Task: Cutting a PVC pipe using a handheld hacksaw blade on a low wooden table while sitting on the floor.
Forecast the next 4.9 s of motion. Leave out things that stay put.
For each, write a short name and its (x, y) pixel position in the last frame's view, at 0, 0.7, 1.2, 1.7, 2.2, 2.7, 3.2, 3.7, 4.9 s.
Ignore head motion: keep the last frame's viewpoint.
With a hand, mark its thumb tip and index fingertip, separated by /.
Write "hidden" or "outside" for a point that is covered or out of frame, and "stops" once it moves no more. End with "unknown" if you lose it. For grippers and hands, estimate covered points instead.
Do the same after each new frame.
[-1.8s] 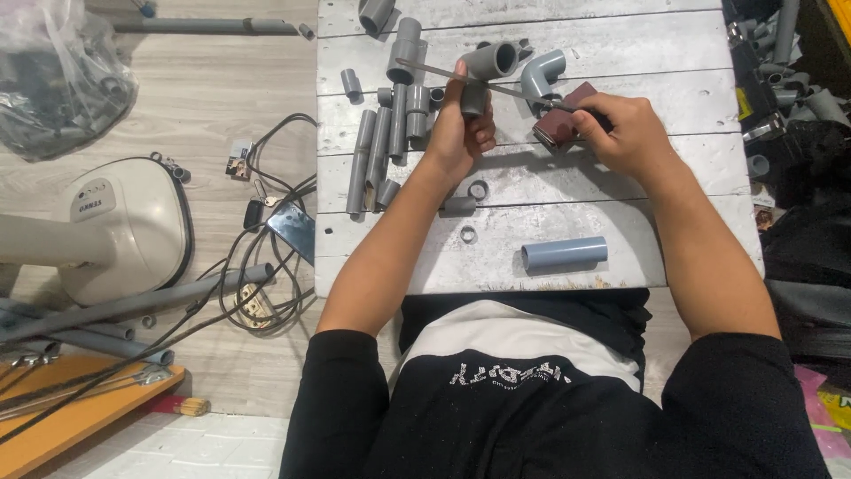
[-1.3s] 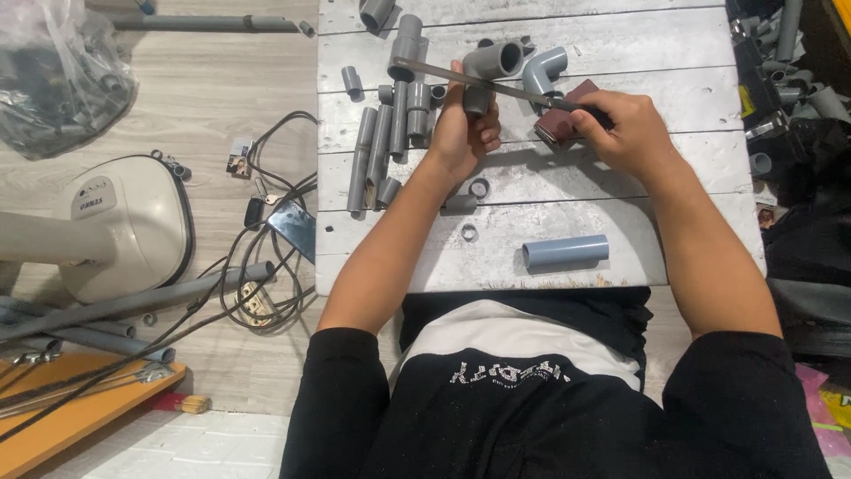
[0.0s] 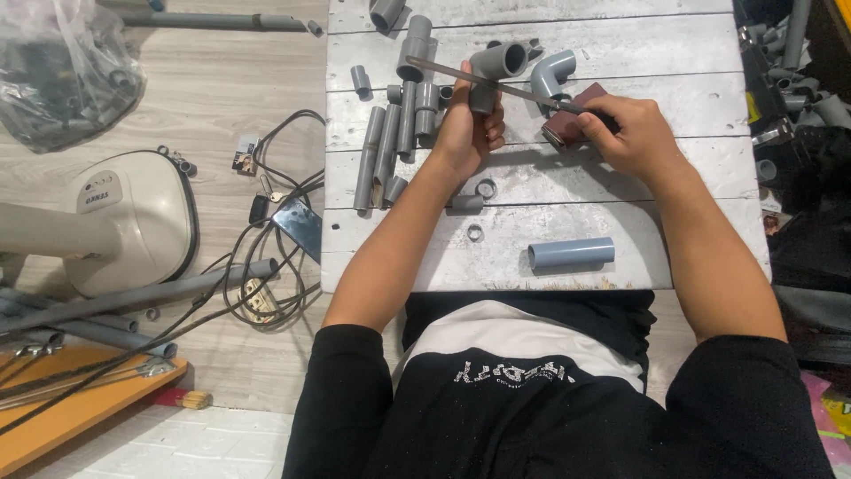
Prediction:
gray PVC pipe joint: (491, 71) (491, 70) (480, 65) (482, 66) (502, 75) (519, 86) (484, 68) (522, 89) (508, 82)
black-handled hacksaw blade: (517, 92) (520, 91) (527, 89) (527, 89) (517, 95) (532, 102) (528, 90) (533, 104) (523, 98)
left hand: (459, 62)/(493, 102) (461, 63)/(498, 98) (449, 59)/(488, 94) (454, 63)/(493, 89) (474, 66)/(503, 103) (490, 76)/(509, 125) (456, 64)/(501, 95) (496, 77)/(519, 126) (481, 67)/(511, 109)

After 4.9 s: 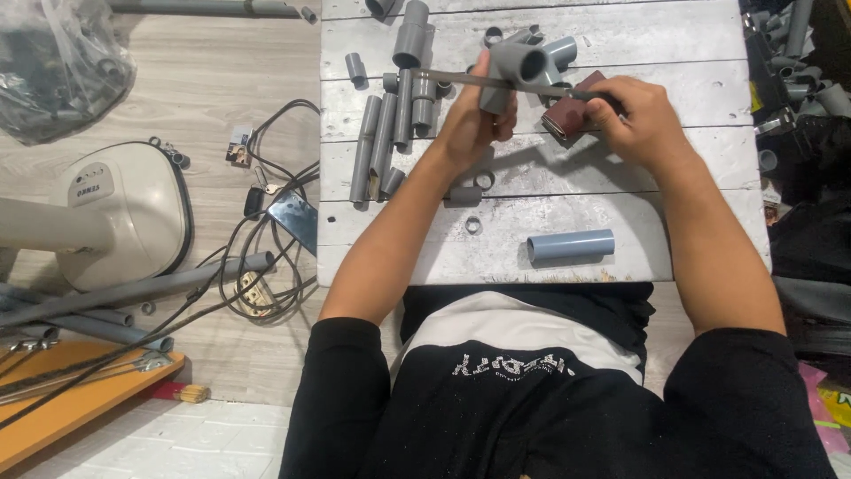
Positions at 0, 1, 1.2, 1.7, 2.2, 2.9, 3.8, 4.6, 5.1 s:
gray PVC pipe joint: (509, 69) (523, 76) (513, 71) (505, 64) (508, 61) (468, 44) (451, 35) (495, 52) (511, 62)
black-handled hacksaw blade: (524, 87) (515, 92) (517, 87) (521, 86) (520, 84) (529, 62) (524, 67) (513, 79) (514, 83)
left hand: (481, 54)/(512, 98) (494, 60)/(521, 109) (487, 57)/(516, 96) (475, 51)/(519, 65) (480, 50)/(506, 70) (427, 58)/(475, 78) (417, 53)/(463, 54) (469, 61)/(484, 42) (478, 55)/(508, 92)
right hand: (585, 103)/(587, 97) (577, 111)/(579, 100) (581, 108)/(585, 98) (584, 105)/(588, 97) (588, 103)/(591, 99) (591, 95)/(589, 97) (594, 97)/(593, 98) (578, 115)/(587, 102) (576, 119)/(585, 104)

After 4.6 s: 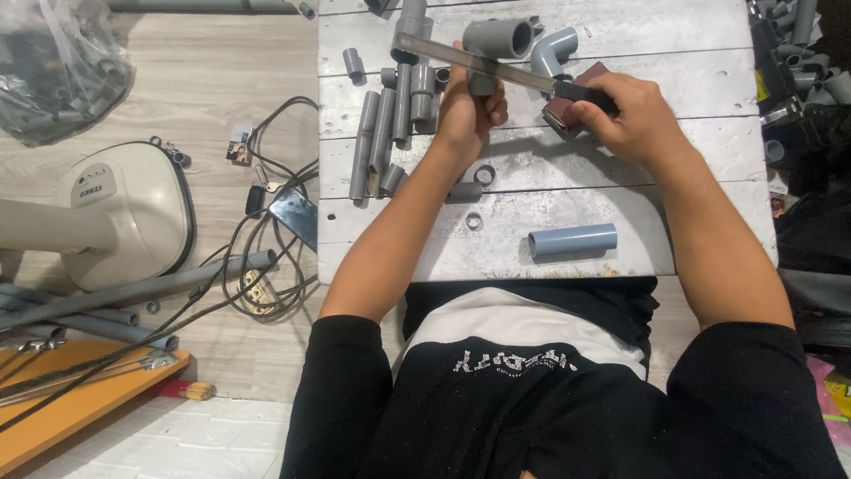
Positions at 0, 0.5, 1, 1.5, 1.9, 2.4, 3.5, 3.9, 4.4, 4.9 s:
gray PVC pipe joint: (491, 47) (506, 56) (478, 43) (473, 41) (473, 42) (473, 43) (506, 55) (493, 45) (492, 45) (472, 34)
black-handled hacksaw blade: (509, 73) (510, 77) (517, 71) (524, 64) (524, 65) (525, 66) (511, 78) (511, 73) (517, 66) (527, 42)
left hand: (464, 56)/(480, 37) (473, 50)/(504, 87) (451, 48)/(483, 65) (444, 36)/(485, 74) (443, 38)/(486, 76) (445, 41)/(489, 73) (473, 45)/(495, 84) (456, 41)/(495, 84) (446, 45)/(497, 81) (429, 41)/(486, 67)
right hand: (576, 108)/(585, 95) (574, 112)/(583, 98) (587, 102)/(595, 84) (595, 92)/(601, 82) (594, 92)/(600, 83) (593, 91)/(599, 83) (575, 109)/(583, 93) (580, 100)/(583, 92) (583, 95)/(583, 94) (597, 88)/(598, 88)

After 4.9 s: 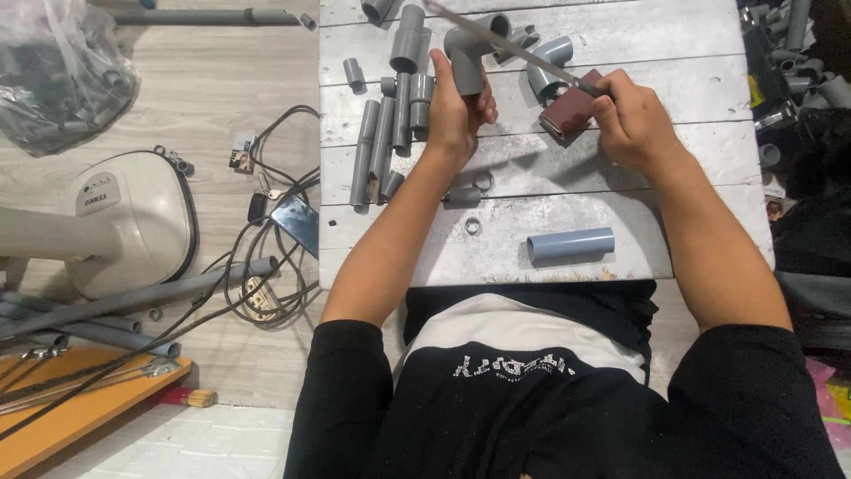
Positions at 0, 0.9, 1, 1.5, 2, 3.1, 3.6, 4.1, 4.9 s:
gray PVC pipe joint: (471, 47) (480, 57) (480, 58) (489, 53) (486, 52) (481, 46) (486, 47) (487, 55) (499, 98)
black-handled hacksaw blade: (525, 53) (524, 53) (524, 55) (514, 69) (511, 70) (513, 68) (508, 67) (537, 72) (602, 89)
left hand: (430, 53)/(485, 78) (444, 56)/(490, 89) (444, 57)/(490, 90) (448, 55)/(492, 90) (447, 59)/(492, 93) (445, 60)/(487, 82) (448, 55)/(494, 89) (465, 56)/(490, 98) (495, 81)/(505, 124)
right hand: (594, 98)/(595, 97) (583, 106)/(599, 94) (585, 108)/(599, 95) (581, 108)/(587, 92) (587, 96)/(579, 91) (583, 98)/(579, 99) (584, 98)/(581, 96) (612, 85)/(611, 80) (662, 80)/(680, 59)

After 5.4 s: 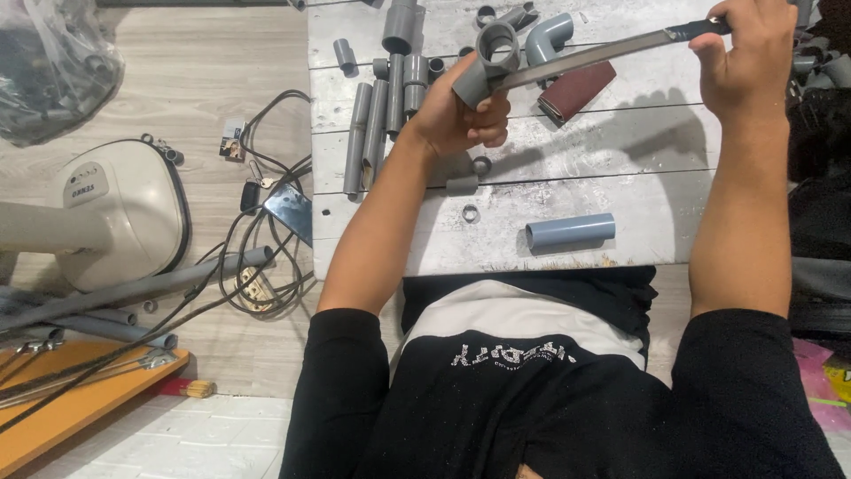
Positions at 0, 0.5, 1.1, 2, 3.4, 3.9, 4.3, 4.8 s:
gray PVC pipe joint: (489, 60) (459, 31) (475, 23) (491, 48) (478, 33) (468, 31) (468, 31) (448, 25)
black-handled hacksaw blade: (614, 49) (731, 6) (622, 18) (552, 39) (725, 2) (593, 16) (624, 10) (621, 16)
left hand: (478, 48)/(484, 103) (434, 20)/(460, 73) (462, 37)/(479, 56) (519, 69)/(495, 37) (497, 55)/(472, 31) (489, 50)/(455, 30) (489, 50)/(454, 31) (469, 39)/(434, 26)
right hand: (691, 51)/(709, 25) (724, 18)/(725, 12) (665, 24)/(667, 39) (631, 50)/(635, 59) (711, 27)/(694, 10) (618, 58)/(626, 37) (618, 57)/(641, 47) (629, 51)/(646, 38)

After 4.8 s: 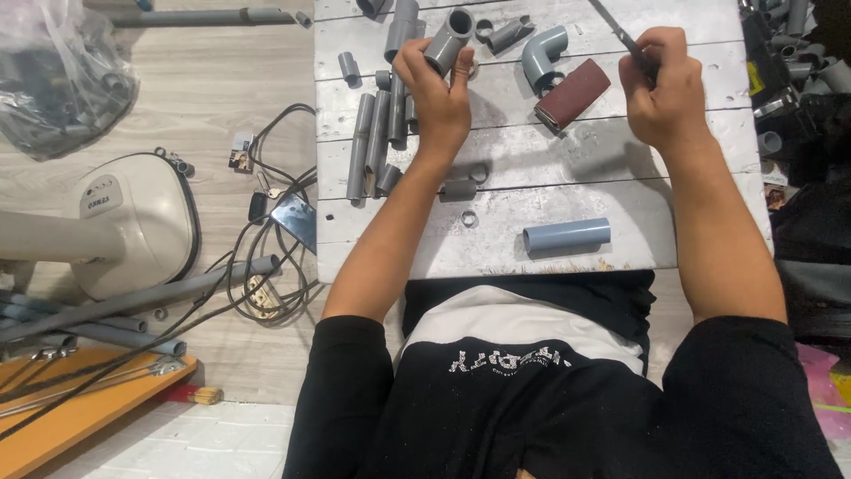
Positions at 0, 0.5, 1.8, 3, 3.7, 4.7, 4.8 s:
gray PVC pipe joint: (448, 39) (447, 37) (445, 44) (444, 38) (440, 39) (499, 53) (505, 60)
black-handled hacksaw blade: (616, 27) (600, 38) (600, 52) (579, 58) (560, 56) (524, 65) (524, 70)
left hand: (469, 52)/(434, 40) (467, 52)/(432, 35) (464, 58)/(434, 48) (467, 51)/(440, 39) (462, 54)/(439, 37) (513, 70)/(508, 56) (508, 75)/(513, 60)
right hand: (626, 60)/(641, 48) (667, 61)/(688, 48) (664, 70)/(690, 52) (631, 80)/(661, 61) (620, 83)/(654, 61) (588, 94)/(591, 85) (581, 95)/(589, 84)

